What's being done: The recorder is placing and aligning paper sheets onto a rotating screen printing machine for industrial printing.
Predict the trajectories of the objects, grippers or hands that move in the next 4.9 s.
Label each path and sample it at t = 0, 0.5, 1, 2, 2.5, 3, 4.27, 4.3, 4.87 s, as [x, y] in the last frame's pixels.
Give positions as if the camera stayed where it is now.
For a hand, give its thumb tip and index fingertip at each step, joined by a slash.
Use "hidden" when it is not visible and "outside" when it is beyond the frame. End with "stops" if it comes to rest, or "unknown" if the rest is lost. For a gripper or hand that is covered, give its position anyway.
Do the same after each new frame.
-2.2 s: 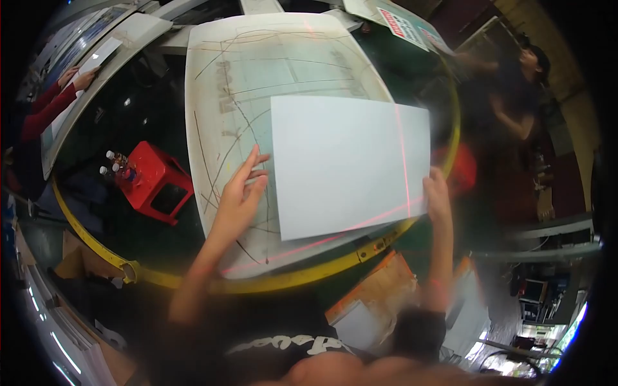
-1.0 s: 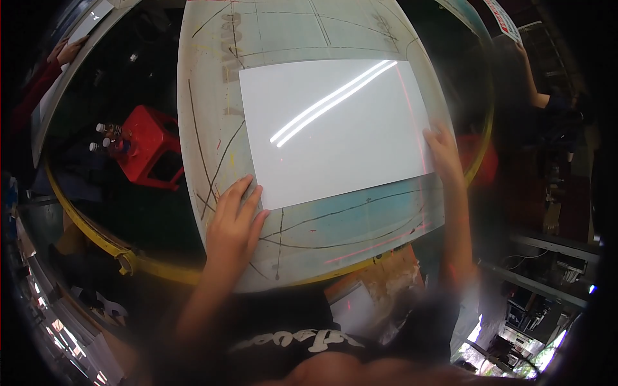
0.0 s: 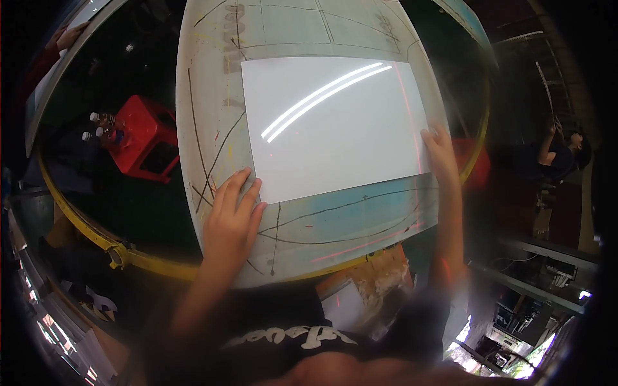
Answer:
glossy white sheet: [334, 125] [335, 125] [337, 125] [341, 126] [342, 129] [341, 125] [372, 167] stops
left hand: [261, 207]/[258, 183] [259, 205]/[257, 183] [256, 204]/[256, 184] [256, 203]/[257, 182] [255, 201]/[257, 182] [295, 195]/[316, 175] [295, 289]/[317, 276] [296, 289]/[318, 276] [301, 296]/[323, 283]
right hand: [423, 129]/[422, 122] [422, 128]/[421, 121] [420, 128]/[422, 119] [416, 131]/[420, 120] [415, 132]/[421, 120] [412, 135]/[417, 115] [386, 327]/[404, 319] [387, 327]/[404, 320] [390, 328]/[403, 324]

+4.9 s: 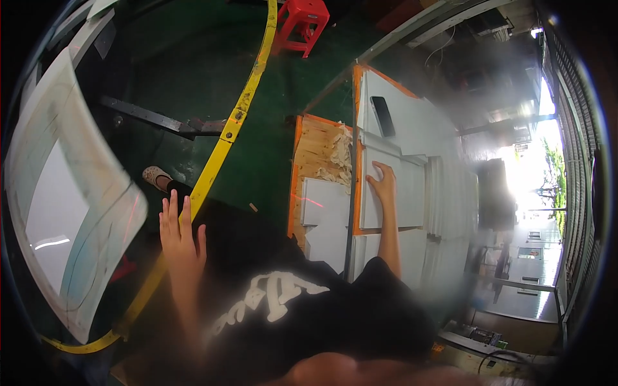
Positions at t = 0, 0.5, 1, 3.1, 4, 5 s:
glossy white sheet: [396, 191] [389, 198] [285, 175] [132, 96] [130, 102] [110, 98]
left hand: [198, 225]/[186, 195] [272, 210]/[272, 182] [252, 219]/[253, 191] unknown
right hand: [367, 178]/[373, 163] [356, 172]/[362, 156] [362, 119]/[364, 97] [183, 25]/[181, 29] [182, 29]/[178, 19] [178, 34]/[173, 25]

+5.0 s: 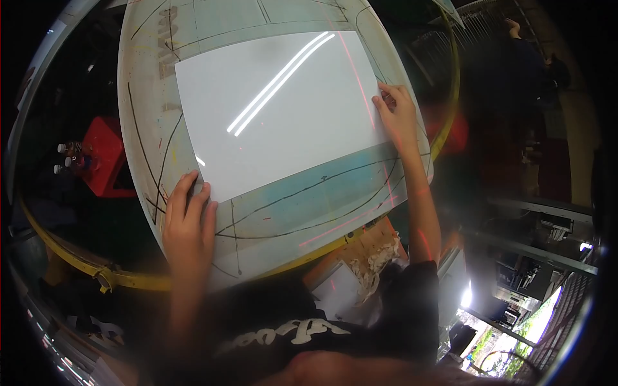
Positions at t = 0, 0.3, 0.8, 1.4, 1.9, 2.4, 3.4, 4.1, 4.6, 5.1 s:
glossy white sheet: [280, 110] [279, 112] [299, 108] stops
bundle of white sheets: hidden hidden hidden [351, 373] [352, 373] [352, 371] [396, 326] [395, 308] [400, 318] [403, 320]
left hand: [208, 206]/[205, 188] [208, 206]/[205, 189] [247, 263]/[261, 251] [323, 314]/[344, 315] [326, 329]/[346, 331] [336, 328]/[357, 330] [362, 302]/[363, 292] [363, 292]/[360, 290] [357, 300]/[354, 296] [363, 301]/[366, 288]
right hand: [375, 100]/[378, 84] [373, 102]/[375, 84] [406, 278]/[418, 269] [349, 348]/[357, 346] [355, 348]/[360, 346] [357, 343]/[358, 346] [411, 279]/[410, 281] [399, 260]/[402, 261] [400, 273]/[403, 269] [402, 278]/[405, 273]

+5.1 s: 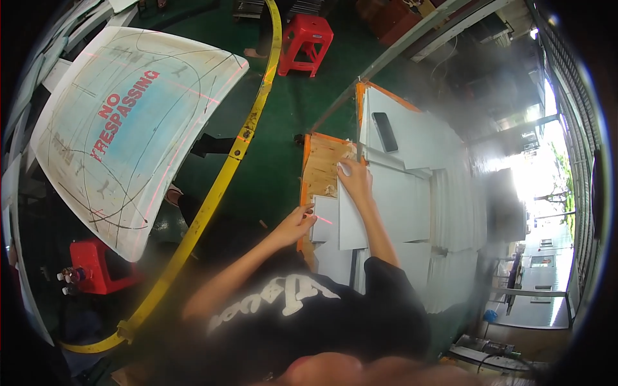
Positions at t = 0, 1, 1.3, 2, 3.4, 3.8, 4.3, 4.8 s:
glossy white sheet: hidden [363, 208] [365, 208] [364, 209] [152, 115] [140, 122] [140, 124] [142, 128]
left hand: [313, 218]/[313, 205] [340, 221]/[343, 206] [339, 221]/[342, 204] [341, 219]/[344, 206] [98, 163]/[93, 157] [124, 207]/[112, 196] [126, 208]/[114, 198] [125, 211]/[115, 201]
right hand: [339, 168]/[341, 162] [343, 175]/[347, 165] [340, 176]/[345, 163] [345, 176]/[348, 164] [191, 56]/[190, 52] [178, 62]/[178, 56] [179, 62]/[178, 55] [177, 67]/[178, 58]

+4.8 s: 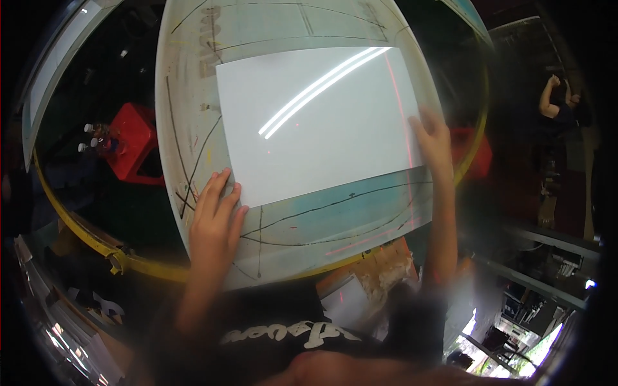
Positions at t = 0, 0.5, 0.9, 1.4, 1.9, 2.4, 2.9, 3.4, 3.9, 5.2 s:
glossy white sheet: [321, 122] [319, 121] [320, 122] [315, 122] [63, 34] stops
glossy white sheet: hidden hidden hidden hidden hidden [388, 343] [386, 347] [400, 211] [347, 133] [329, 123]
left hand: [240, 210]/[237, 189] [235, 207]/[235, 185] [237, 208]/[236, 186] [233, 207]/[231, 186] [191, 207]/[186, 178] [322, 295]/[344, 285] [359, 331]/[375, 317] [295, 220]/[301, 196] [249, 191]/[248, 168] [251, 211]/[248, 189]
right hand: [410, 118]/[415, 107] [405, 120]/[412, 109] [405, 121]/[413, 110] [402, 120]/[412, 105] [442, 254]/[446, 245] [396, 311]/[408, 306] [412, 314]/[418, 315] [485, 234]/[508, 220] [426, 133]/[428, 119] [416, 118]/[418, 104]

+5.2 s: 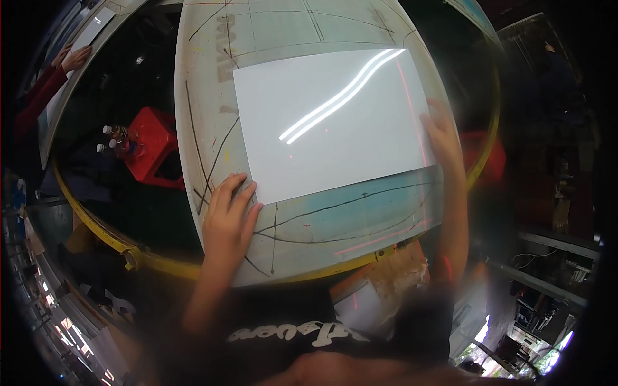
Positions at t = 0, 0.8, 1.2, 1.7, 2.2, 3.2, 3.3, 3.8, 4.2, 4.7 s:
glossy white sheet: [330, 122] [329, 123] [331, 124] [332, 123] [331, 123] [331, 126] [331, 125] [337, 124] [352, 139] [352, 139]

